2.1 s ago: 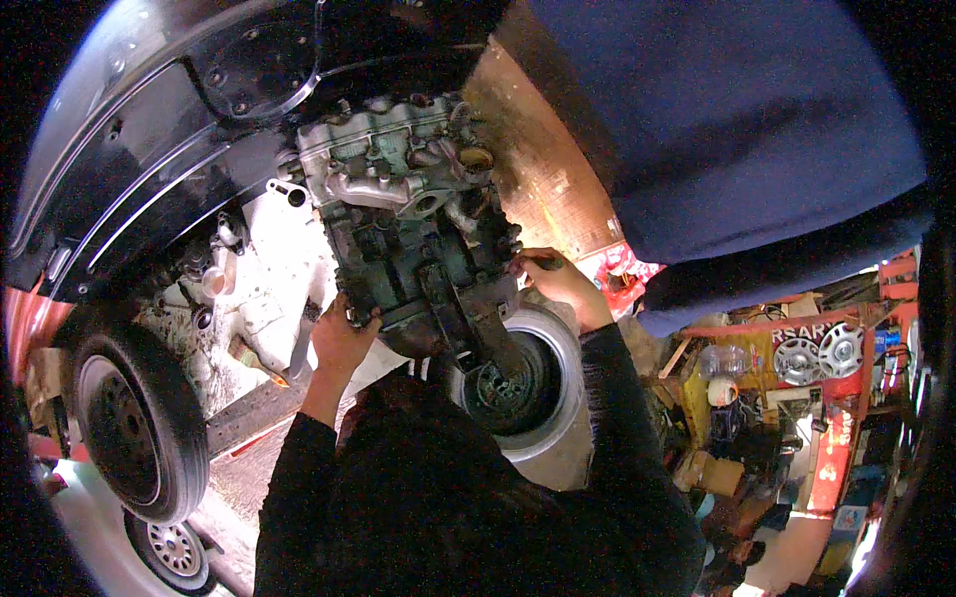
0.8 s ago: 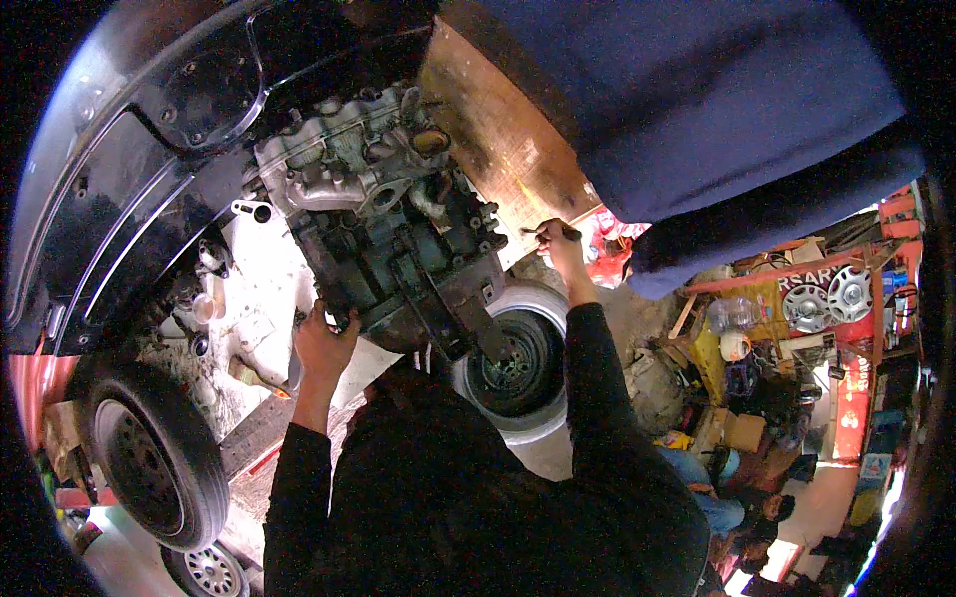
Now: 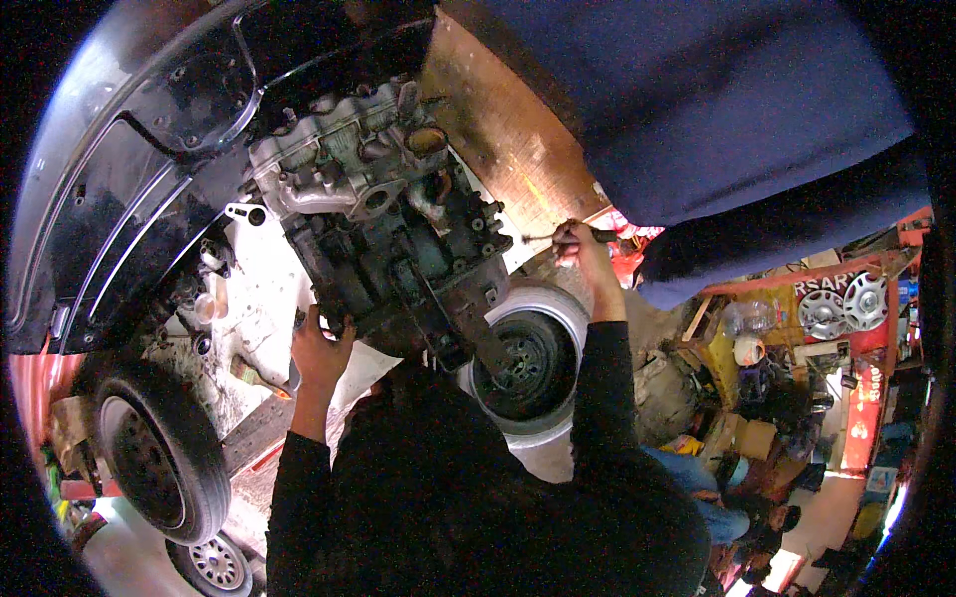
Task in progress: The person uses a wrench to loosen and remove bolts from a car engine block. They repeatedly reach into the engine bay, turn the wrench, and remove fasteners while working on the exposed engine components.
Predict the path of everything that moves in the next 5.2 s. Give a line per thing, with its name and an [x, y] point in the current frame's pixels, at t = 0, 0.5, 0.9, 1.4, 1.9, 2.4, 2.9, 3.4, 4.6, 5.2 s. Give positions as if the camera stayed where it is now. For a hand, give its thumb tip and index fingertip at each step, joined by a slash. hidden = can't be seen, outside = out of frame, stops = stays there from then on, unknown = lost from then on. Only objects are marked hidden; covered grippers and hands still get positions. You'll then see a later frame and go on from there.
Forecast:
small brush with a dark handle: [569, 237] [521, 223] [545, 221] [514, 211] [520, 188] [515, 189] [492, 159] [467, 149] [471, 96] [465, 94]
right hand: [572, 219]/[557, 235] [515, 220]/[505, 231] [541, 213]/[530, 224] [504, 197]/[493, 207] [509, 177]/[504, 186] [509, 177]/[503, 187] [473, 152]/[477, 147] [468, 137]/[467, 130] [448, 99]/[453, 104] [448, 94]/[454, 99]

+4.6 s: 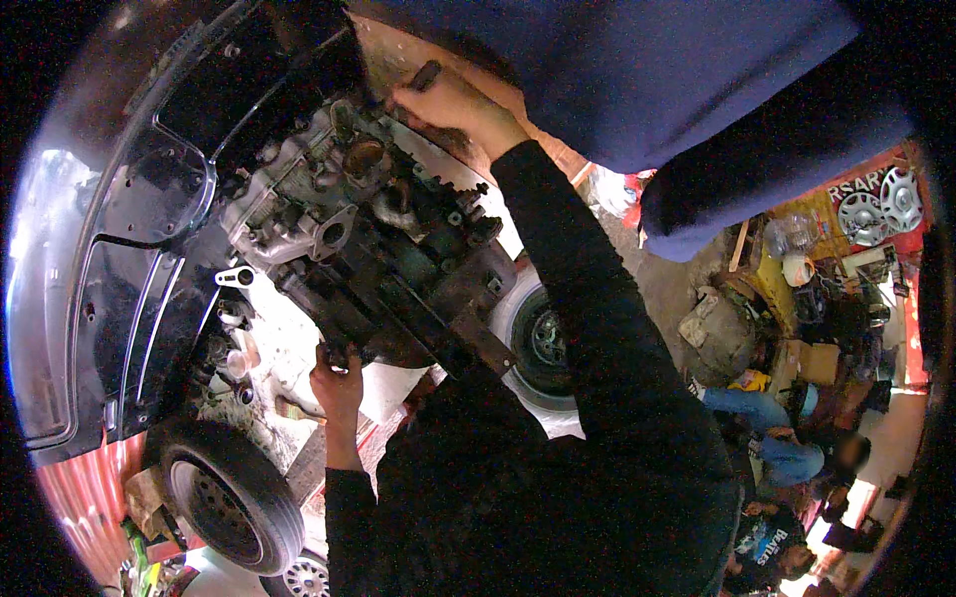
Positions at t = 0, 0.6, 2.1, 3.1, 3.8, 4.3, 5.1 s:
small brush with a dark handle: [411, 88] [400, 90] [435, 108] [394, 89] [303, 129] [306, 105] [364, 238]
left hand: [348, 349]/[338, 347] [354, 350]/[338, 345] [371, 348]/[348, 346] [375, 344]/[347, 339] [374, 340]/[346, 335] [374, 343]/[345, 332] [385, 355]/[345, 326]
right hand: [385, 101]/[397, 101] [381, 97]/[394, 98] [412, 98]/[419, 103] [364, 93]/[370, 96] [289, 134]/[282, 136] [289, 123]/[278, 125] [344, 239]/[356, 232]

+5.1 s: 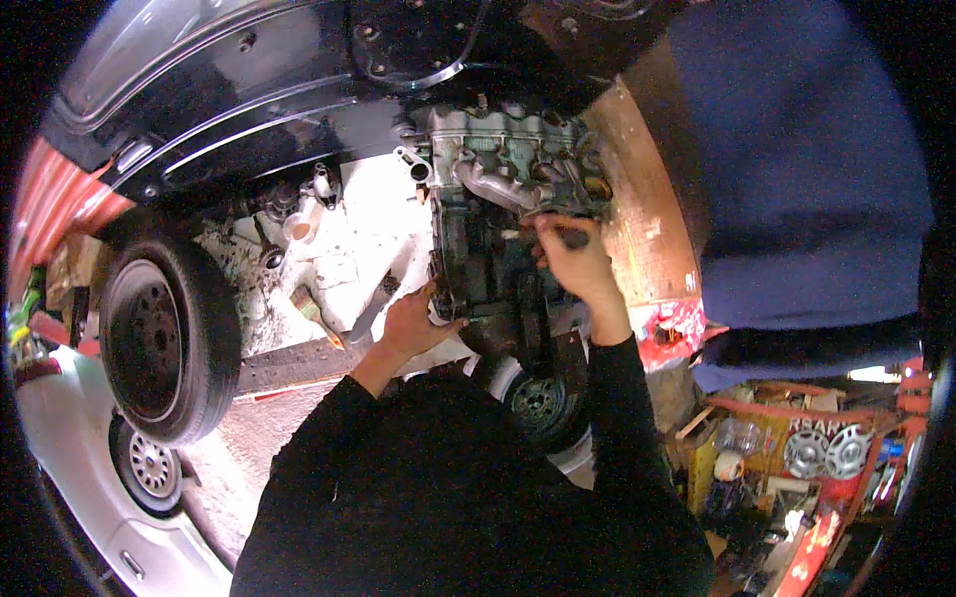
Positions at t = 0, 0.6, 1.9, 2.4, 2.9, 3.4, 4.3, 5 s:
small brush with a dark handle: [545, 234] [507, 286] [499, 268] [524, 248] [522, 250] [501, 282] [513, 320] [508, 318]
left hand: [460, 324]/[438, 278] [462, 326]/[442, 278] [458, 327]/[438, 279] [459, 326]/[438, 278] [459, 325]/[438, 280] [459, 325]/[441, 278] [439, 295]/[430, 286] [451, 311]/[431, 288]
right hand: [536, 223]/[536, 224] [501, 282]/[507, 274] [491, 259]/[497, 253] [511, 237]/[511, 237] [504, 245]/[508, 245] [496, 276]/[498, 273] [496, 314]/[496, 308] [488, 322]/[495, 305]

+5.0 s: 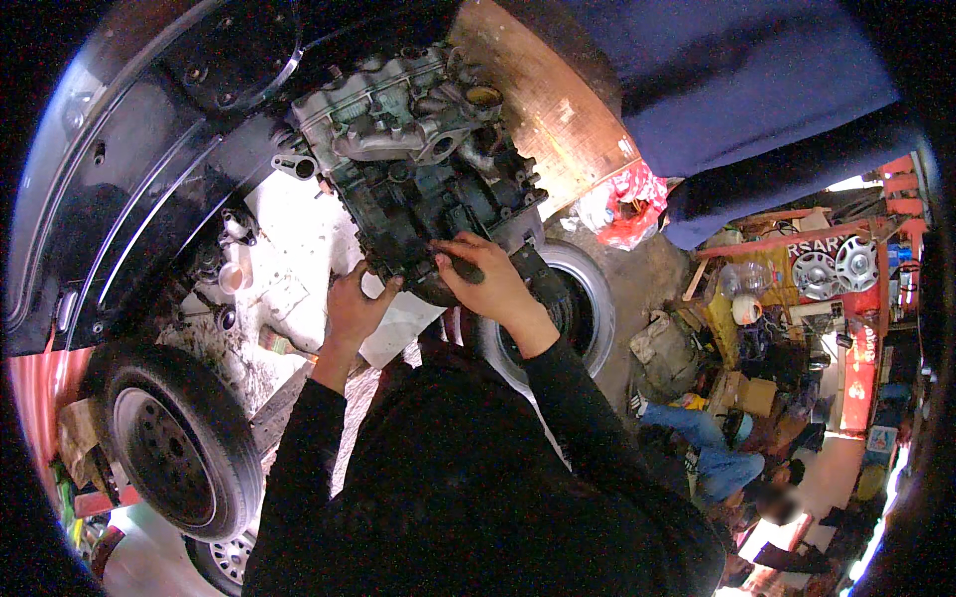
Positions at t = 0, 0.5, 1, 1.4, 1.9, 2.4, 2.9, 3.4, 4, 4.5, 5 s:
small brush with a dark handle: [454, 261] [452, 287] [423, 242] [399, 230] [427, 208] [401, 219] [381, 177] [364, 190] [322, 163] [319, 166] [366, 98]
left hand: [400, 281]/[373, 268] [408, 285]/[373, 258] [414, 294]/[371, 252] [398, 326]/[372, 302] [401, 318]/[383, 305] [419, 274]/[403, 254] stops
right hand: [436, 274]/[437, 255] [441, 283]/[441, 271] [415, 243]/[412, 229] [395, 233]/[394, 214] [406, 216]/[405, 211] [391, 221]/[387, 210] [365, 185]/[363, 173] [346, 198]/[353, 185] [305, 171]/[304, 159] [302, 171]/[297, 167] [347, 106]/[340, 108]

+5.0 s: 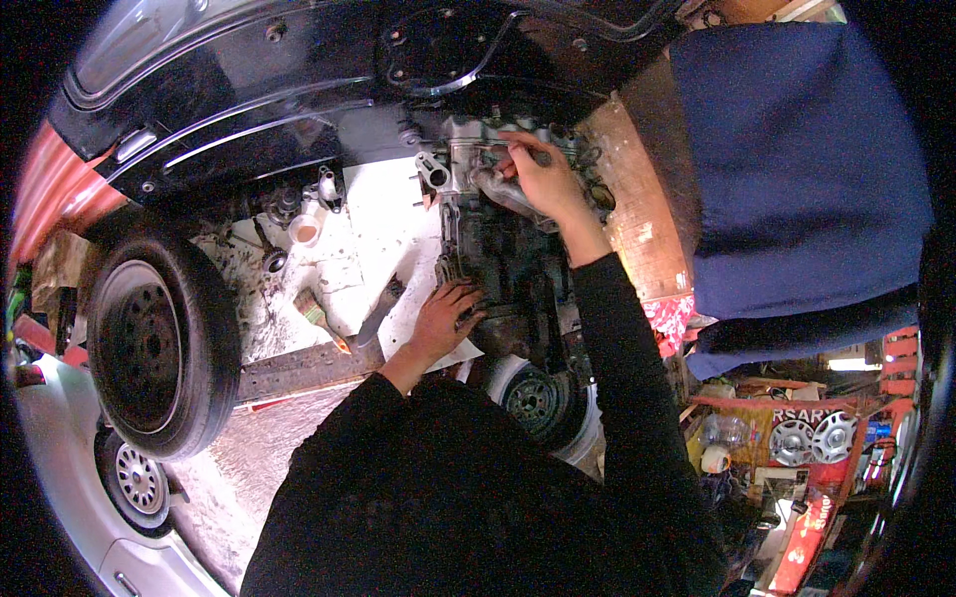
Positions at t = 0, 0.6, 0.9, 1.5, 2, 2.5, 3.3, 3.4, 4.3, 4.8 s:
small brush with a dark handle: [521, 149] [498, 131] [512, 114] [555, 130] [557, 118] [569, 141] [610, 127] [627, 134] [619, 172] [625, 178]
left hand: [481, 315]/[479, 293] [480, 314]/[479, 292] [480, 315]/[479, 292] [474, 314]/[473, 291] [469, 317]/[468, 294] [467, 316]/[465, 294] [464, 316]/[464, 294] [461, 317]/[460, 294] [451, 315]/[457, 294] [449, 315]/[452, 295]
right hand: [506, 147]/[494, 144] [483, 127]/[477, 127] [502, 111]/[490, 120] [538, 122]/[525, 133] [544, 114]/[544, 122] [561, 133]/[552, 141] [605, 122]/[610, 109] [623, 121]/[618, 116] [616, 168]/[610, 169] [619, 174]/[612, 170]

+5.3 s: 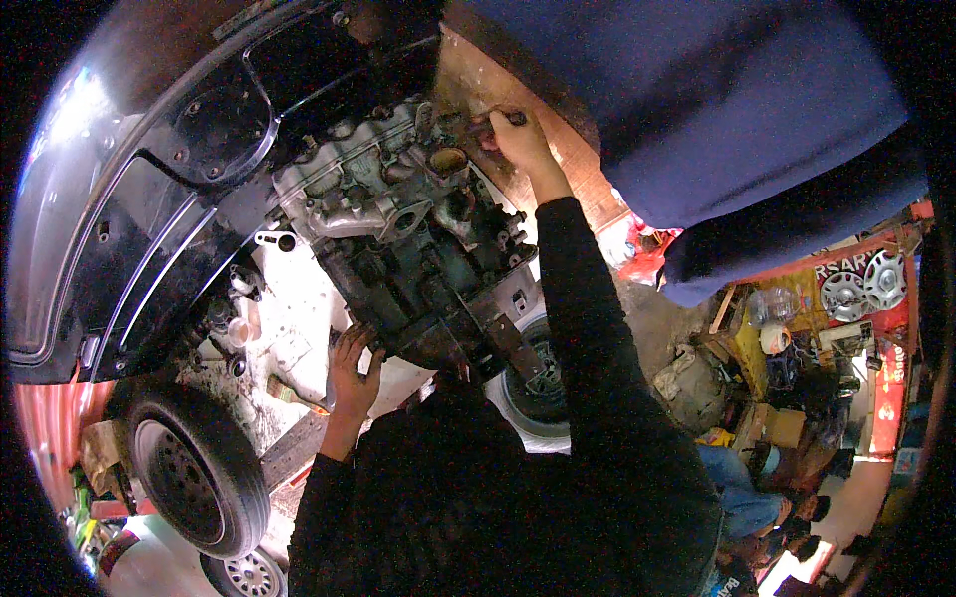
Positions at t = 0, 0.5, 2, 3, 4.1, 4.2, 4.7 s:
small brush with a dark handle: [494, 119] [480, 117] [480, 121] [486, 118] [522, 150] [561, 189] [554, 255]
left hand: [378, 354]/[370, 334] [380, 348]/[371, 329] [369, 359]/[359, 339] [370, 365]/[361, 347] [359, 360]/[354, 346] [360, 357]/[356, 342] [356, 349]/[349, 328]
right hand: [487, 111]/[478, 112] [485, 106]/[477, 110] [478, 113]/[471, 118] [484, 108]/[492, 107] [516, 145]/[516, 139] [551, 183]/[544, 178] [546, 252]/[545, 247]

